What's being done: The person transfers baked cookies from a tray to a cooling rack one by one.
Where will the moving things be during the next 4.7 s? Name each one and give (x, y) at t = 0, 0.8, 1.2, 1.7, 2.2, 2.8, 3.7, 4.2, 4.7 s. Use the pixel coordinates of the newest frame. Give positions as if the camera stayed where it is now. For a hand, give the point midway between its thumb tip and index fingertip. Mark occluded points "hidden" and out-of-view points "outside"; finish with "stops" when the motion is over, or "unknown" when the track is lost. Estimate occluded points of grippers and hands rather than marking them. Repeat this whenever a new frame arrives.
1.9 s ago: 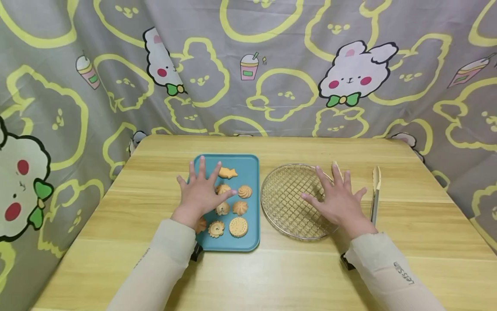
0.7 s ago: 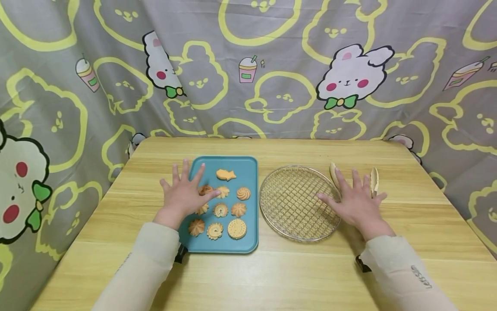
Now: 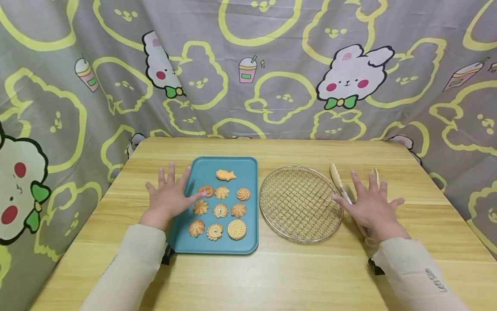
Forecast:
left hand: (195, 180) (188, 184) (189, 187) (190, 190) (190, 193) stops
right hand: (346, 183) (362, 185) (369, 191) (371, 194) (368, 197) (365, 202) (366, 203) (363, 200) (364, 195)

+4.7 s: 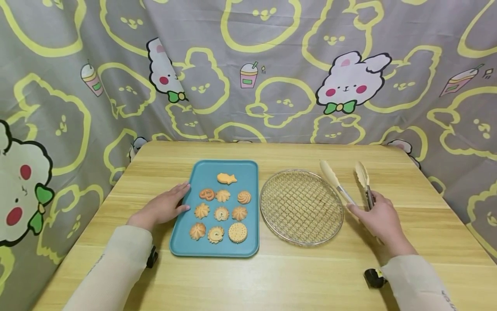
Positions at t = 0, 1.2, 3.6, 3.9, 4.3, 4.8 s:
metal tongs with cream tips: (345, 194) (330, 192) (281, 229) (280, 232) stops
right hand: (363, 198) (345, 191) (291, 218) (287, 222) (285, 226) (284, 227)

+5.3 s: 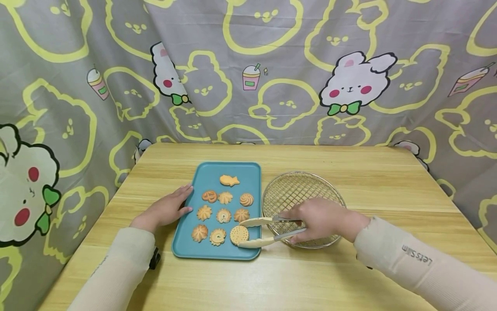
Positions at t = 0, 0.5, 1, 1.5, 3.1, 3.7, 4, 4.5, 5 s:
metal tongs with cream tips: (280, 237) (280, 231) (284, 218) (294, 204) (330, 198) (330, 199) (329, 199) (325, 202) (319, 203)
round patterned sandwich cookie: (239, 234) (240, 223) (245, 204) (260, 184) (302, 178) stops
right hand: (286, 230) (289, 224) (294, 212) (305, 201) (340, 198) (342, 199) (342, 199) (341, 198) (334, 198)

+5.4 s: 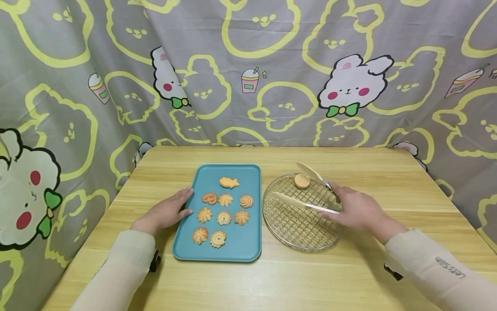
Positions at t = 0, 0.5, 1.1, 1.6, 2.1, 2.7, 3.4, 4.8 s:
metal tongs with cream tips: (310, 206) (297, 213) (280, 224) (270, 232) (263, 240) (259, 243) (257, 242) (258, 231)
flower-shaped cookie with center hole: (218, 238) (218, 238) (218, 238) (218, 238) (218, 238) (218, 238) (218, 238) (217, 224)
right hand: (326, 200) (313, 204) (295, 213) (282, 218) (272, 225) (267, 231) (263, 234) (267, 226)

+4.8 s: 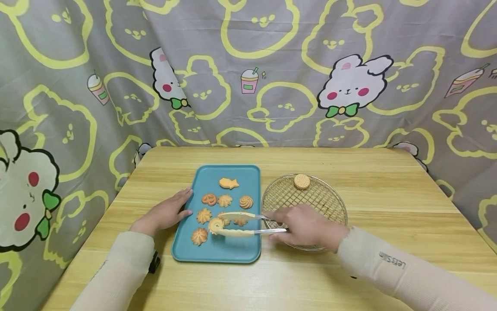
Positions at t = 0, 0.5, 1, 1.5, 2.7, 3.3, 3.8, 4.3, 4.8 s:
metal tongs with cream tips: (258, 232) (266, 219) (283, 211) (302, 207) (345, 202) (354, 206) (355, 207) (354, 208) (349, 209)
flower-shaped cookie with center hole: (217, 225) (226, 207) (244, 196) (264, 189) (308, 182) (317, 187) (319, 189) stops
right hand: (267, 227) (276, 216) (294, 209) (314, 205) (359, 202) (367, 206) (368, 207) (368, 207) (364, 204)

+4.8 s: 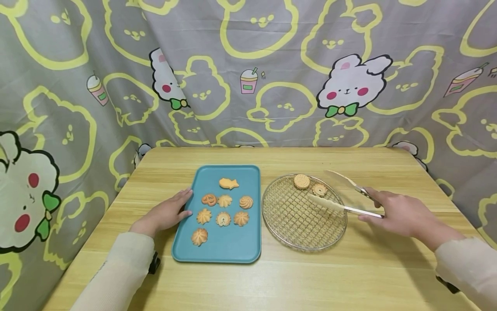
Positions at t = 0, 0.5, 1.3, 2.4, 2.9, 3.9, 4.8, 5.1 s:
metal tongs with cream tips: (349, 209) (334, 210) (303, 211) (268, 221) (254, 227) (238, 239) stops
right hand: (363, 204) (350, 201) (317, 200) (279, 209) (264, 214) (246, 226) (242, 235) (242, 235)

